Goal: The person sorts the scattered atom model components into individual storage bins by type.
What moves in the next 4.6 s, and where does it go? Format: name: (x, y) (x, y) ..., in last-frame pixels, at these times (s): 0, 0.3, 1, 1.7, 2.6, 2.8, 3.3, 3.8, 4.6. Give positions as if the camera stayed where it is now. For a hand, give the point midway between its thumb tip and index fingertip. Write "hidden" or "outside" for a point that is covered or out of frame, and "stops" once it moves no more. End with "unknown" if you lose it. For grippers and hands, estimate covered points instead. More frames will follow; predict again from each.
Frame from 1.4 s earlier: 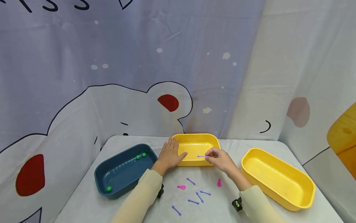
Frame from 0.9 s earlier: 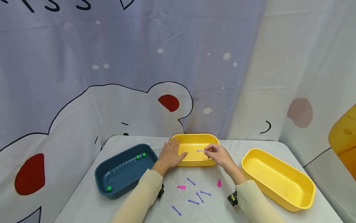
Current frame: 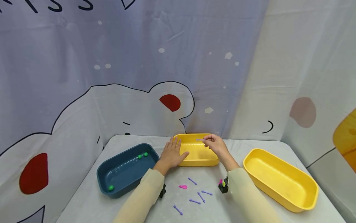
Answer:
right hand: (201, 139) (201, 138) (200, 138) (196, 155) (194, 173) (194, 176) (193, 181) stops

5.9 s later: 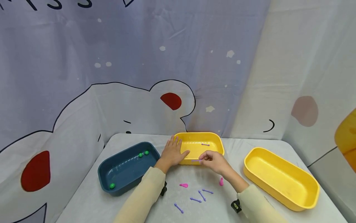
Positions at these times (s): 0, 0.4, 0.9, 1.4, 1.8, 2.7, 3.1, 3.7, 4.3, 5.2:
purple bond stick: (197, 161) (197, 153) (198, 144) (198, 139) (198, 138) (198, 139) (195, 145) stops
right hand: (198, 160) (198, 152) (199, 144) (198, 139) (198, 137) (198, 135) (199, 137) (203, 151) (207, 171) (208, 192)

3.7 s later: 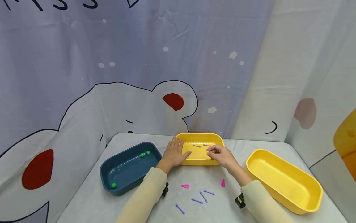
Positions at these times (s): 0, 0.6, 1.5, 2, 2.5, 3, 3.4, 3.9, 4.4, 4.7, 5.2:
purple bond stick: (209, 193) (209, 193) (209, 193) (209, 193) (209, 192) (209, 183) (209, 172) (208, 156) (206, 146) (206, 143) (206, 142)
right hand: (205, 152) (209, 172) (210, 192) (210, 194) (211, 192) (211, 183) (210, 170) (209, 155) (206, 145) (206, 142) (205, 141)

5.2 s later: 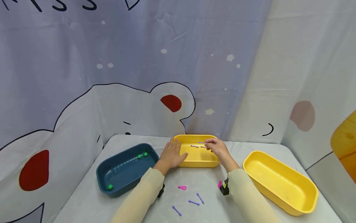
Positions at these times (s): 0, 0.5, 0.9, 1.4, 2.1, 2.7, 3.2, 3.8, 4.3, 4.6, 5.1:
purple bond stick: (203, 143) (201, 142) (201, 143) (194, 148) stops
purple bond stick: (200, 198) (200, 198) (200, 198) (200, 198) (200, 198) (200, 198) (200, 198) (200, 197) (200, 197) (200, 196) (201, 185)
right hand: (202, 142) (201, 142) (201, 143) (201, 141) (201, 161) (201, 189) (200, 201) (200, 201) (202, 199) (203, 198) (202, 186)

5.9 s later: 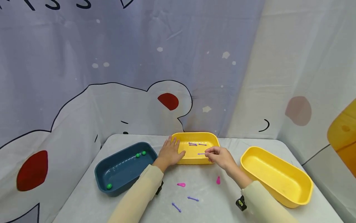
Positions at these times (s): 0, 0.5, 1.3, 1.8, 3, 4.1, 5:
purple bond stick: (202, 154) (202, 145) (201, 141) (202, 145) stops
right hand: (203, 153) (203, 145) (201, 140) (202, 143) (197, 186) (195, 200) (198, 192)

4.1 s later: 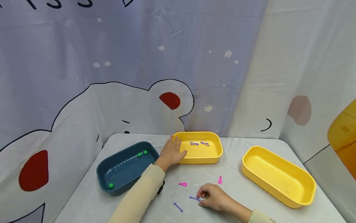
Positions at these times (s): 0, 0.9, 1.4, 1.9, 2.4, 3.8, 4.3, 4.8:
purple bond stick: (195, 198) (198, 194) (201, 170) (205, 152) (206, 144) hidden (209, 155) (209, 155)
right hand: (197, 200) (200, 192) (202, 169) (207, 153) (206, 145) (195, 155) (188, 177) (184, 194)

